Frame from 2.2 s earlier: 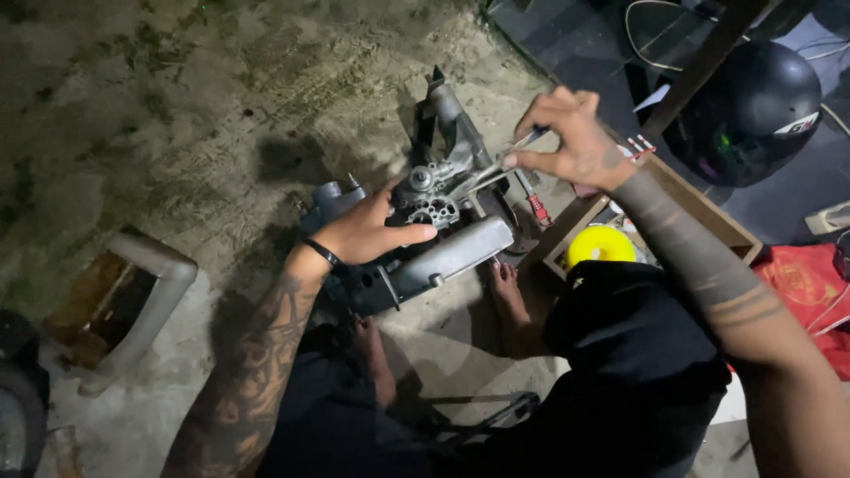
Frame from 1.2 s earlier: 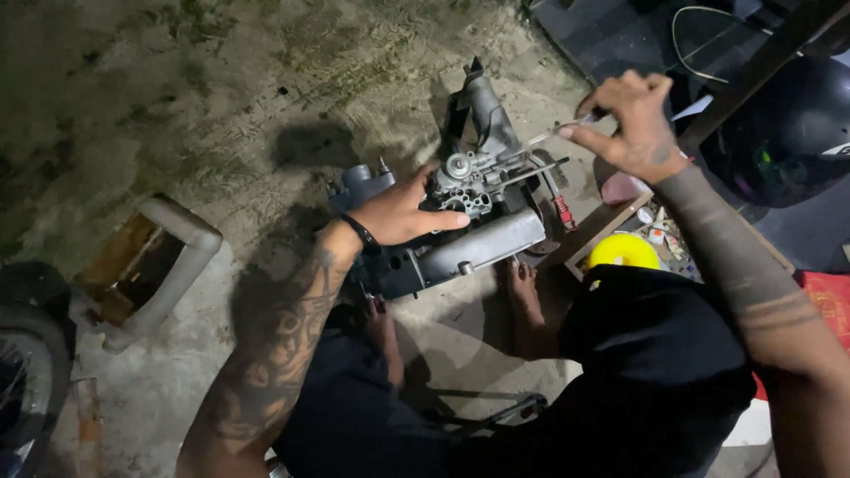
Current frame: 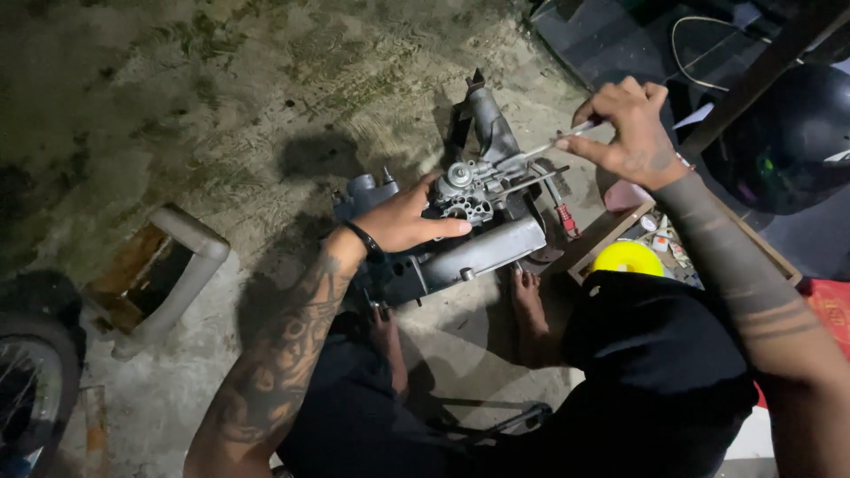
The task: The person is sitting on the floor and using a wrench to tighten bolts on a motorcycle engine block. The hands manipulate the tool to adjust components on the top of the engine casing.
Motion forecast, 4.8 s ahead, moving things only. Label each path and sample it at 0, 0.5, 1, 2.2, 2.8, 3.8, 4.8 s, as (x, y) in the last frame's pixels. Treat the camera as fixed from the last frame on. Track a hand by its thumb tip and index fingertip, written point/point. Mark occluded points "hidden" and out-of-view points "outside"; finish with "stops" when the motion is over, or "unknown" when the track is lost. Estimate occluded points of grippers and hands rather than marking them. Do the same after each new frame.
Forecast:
toothbrush-like tool with clear and blue handle: (549, 146) (537, 155) (537, 154) (559, 134) (509, 154) (520, 209) (477, 213)
left hand: (466, 225)/(441, 164) (465, 226)/(449, 164) (466, 226)/(451, 163) (466, 226)/(455, 165) (479, 230)/(460, 184) (481, 228)/(461, 177) (476, 227)/(427, 184)
right hand: (558, 152)/(575, 136) (543, 165)/(562, 141) (542, 163)/(563, 140) (561, 136)/(589, 127) (531, 158)/(543, 158) (530, 231)/(531, 223) (500, 241)/(500, 225)

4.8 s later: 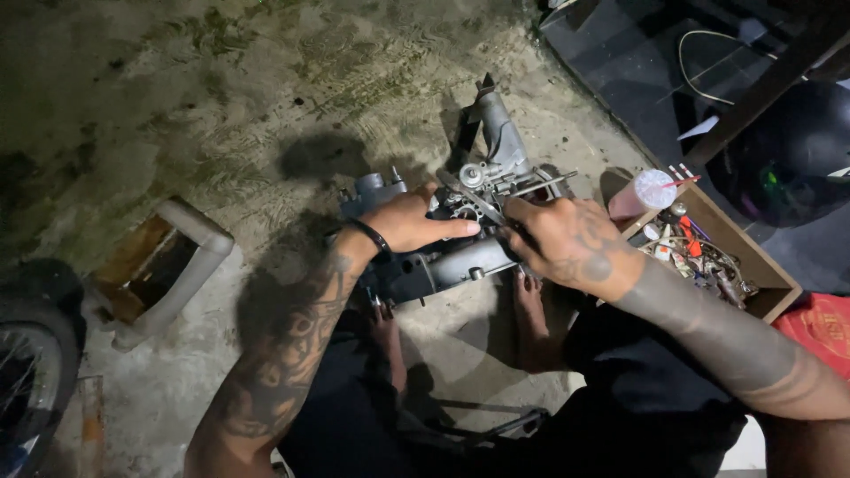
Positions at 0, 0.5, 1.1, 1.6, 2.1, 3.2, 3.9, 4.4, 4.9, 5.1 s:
toothbrush-like tool with clear and blue handle: (489, 211) (497, 203) (530, 193) (542, 187) (540, 188) (562, 187) stops
left hand: (489, 224)/(440, 182) (479, 225)/(435, 186) (472, 224)/(436, 180) (474, 223)/(435, 182) (475, 223)/(436, 180) (387, 360)/(394, 341) (378, 347)/(384, 324) (392, 365)/(396, 329) stops
right hand: (512, 239)/(511, 224) (525, 231)/(520, 219) (563, 200)/(558, 210) (578, 195)/(566, 196) (574, 193)/(568, 199) (597, 197)/(590, 192) (590, 194)/(586, 187) stops

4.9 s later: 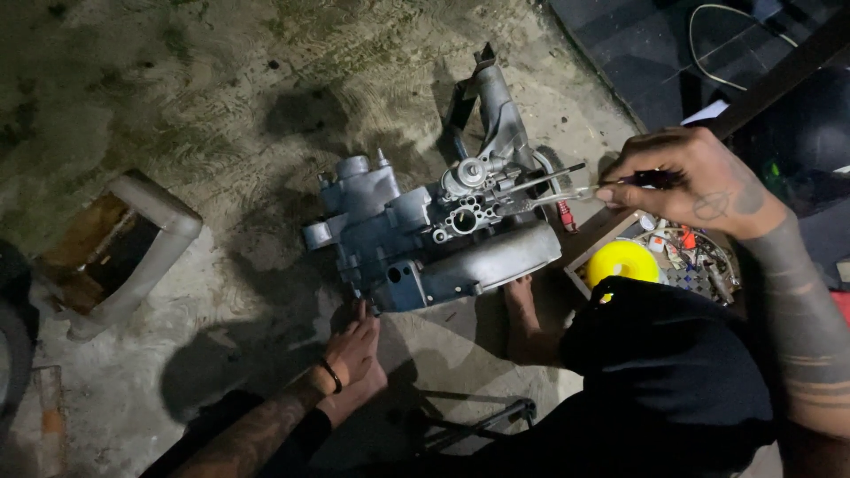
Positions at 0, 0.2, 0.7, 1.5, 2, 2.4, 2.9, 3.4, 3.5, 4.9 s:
toothbrush-like tool with clear and blue handle: (579, 191) (578, 193) (578, 192) (577, 193) (580, 188) (546, 189) (541, 185) (539, 186) (537, 188) (522, 196)
left hand: (370, 358)/(376, 325) (371, 359)/(378, 320) (374, 368)/(380, 323) (375, 364)/(384, 320) (381, 351)/(384, 315) (380, 351)/(374, 316) (381, 351)/(381, 309) (381, 350)/(377, 307) (382, 351)/(377, 309) (377, 387)/(379, 336)
right hand: (603, 202)/(600, 190) (602, 201)/(600, 193) (603, 200)/(601, 196) (605, 201)/(602, 192) (603, 194)/(603, 186) (571, 199)/(569, 190) (570, 197)/(570, 187) (568, 194)/(569, 187) (568, 195)/(562, 187) (550, 202)/(549, 202)

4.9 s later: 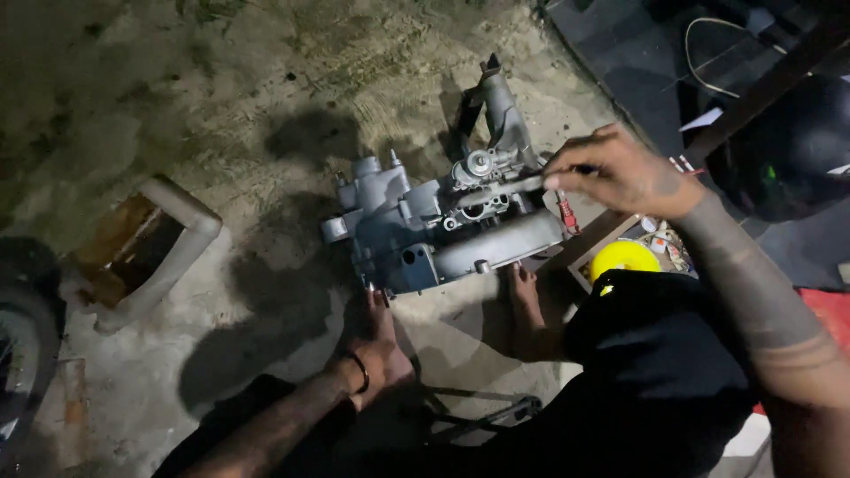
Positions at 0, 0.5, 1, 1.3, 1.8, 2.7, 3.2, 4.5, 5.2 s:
toothbrush-like tool with clear and blue handle: (526, 185) (529, 185) (549, 180) (578, 149) (587, 139) (568, 164) (589, 139) (550, 143) (557, 151)
left hand: (388, 377)/(390, 329) (398, 272)/(387, 251) (420, 207)/(436, 136) (436, 224)/(448, 141) (443, 228)/(449, 162) (488, 212)/(464, 170) stops
right hand: (551, 189)/(551, 190) (552, 179)/(551, 174) (572, 180)/(577, 172) (595, 151)/(617, 159) (596, 143)/(615, 137) (579, 160)/(588, 148) (595, 139)/(604, 134) (563, 134)/(586, 152) (567, 134)/(592, 165)

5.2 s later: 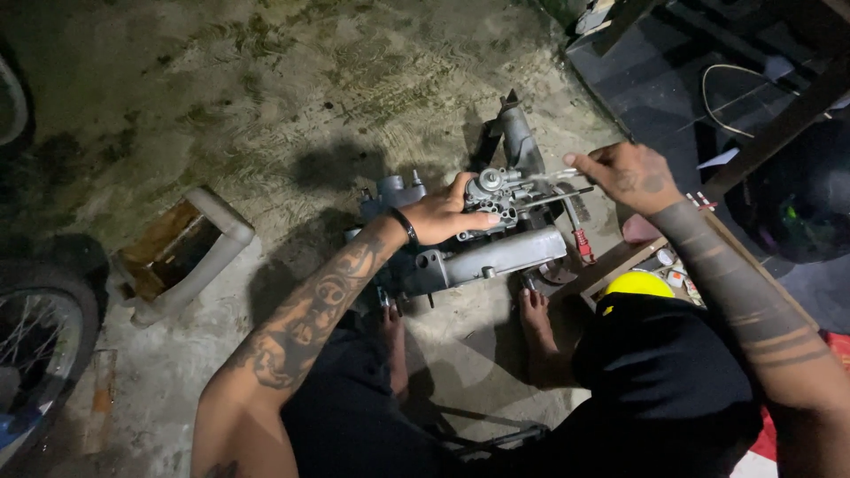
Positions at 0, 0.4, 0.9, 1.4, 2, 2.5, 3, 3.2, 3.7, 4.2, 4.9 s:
toothbrush-like tool with clear and blue handle: (564, 174) (577, 158) (580, 151) (572, 168) (574, 144) (566, 155) (574, 151) (564, 157) (579, 153) (600, 146) (591, 145)
left hand: (499, 220)/(479, 187) (499, 219)/(479, 188) (495, 222)/(476, 193) (498, 221)/(480, 193) (497, 217)/(477, 188) (496, 219)/(476, 190) (498, 216)/(476, 185) (498, 215)/(479, 186) (498, 215)/(477, 186) (498, 215)/(475, 179) (485, 213)/(469, 157)
right hand: (573, 158)/(597, 188) (585, 144)/(591, 164) (579, 163)/(578, 150) (589, 171)/(581, 171) (600, 150)/(594, 150) (580, 165)/(586, 149) (589, 161)/(593, 145) (583, 164)/(587, 148) (597, 161)/(601, 145) (611, 159)/(616, 146) (605, 157)/(613, 144)

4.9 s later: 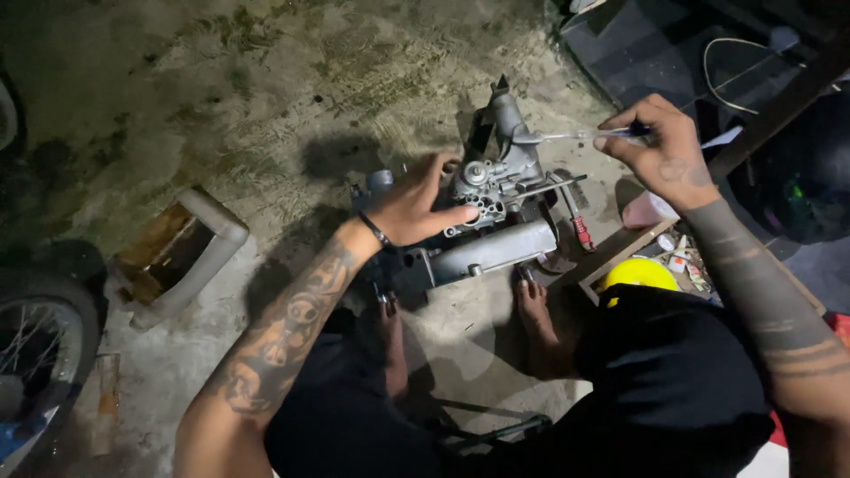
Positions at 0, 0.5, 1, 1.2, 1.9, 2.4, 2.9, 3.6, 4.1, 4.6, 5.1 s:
toothbrush-like tool with clear and blue handle: (582, 134) (557, 153) (565, 148) (558, 153) (549, 154) (561, 142) (547, 150) (567, 141) (565, 148) (577, 149) (559, 148)
left hand: (470, 210)/(454, 151) (459, 200)/(462, 192) (460, 199)/(456, 195) (459, 200)/(458, 195) (462, 199)/(454, 195) (456, 199)/(459, 170) (457, 200)/(460, 170) (460, 203)/(460, 174) (461, 203)/(460, 174) (484, 196)/(483, 164) (485, 190)/(477, 174)
right hand: (596, 146)/(605, 133) (576, 158)/(583, 145) (581, 157)/(585, 143) (575, 160)/(582, 145) (570, 160)/(571, 151) (573, 152)/(579, 135) (562, 156)/(569, 141) (580, 152)/(586, 141) (580, 155)/(590, 144) (590, 154)/(600, 140) (578, 151)/(587, 138)

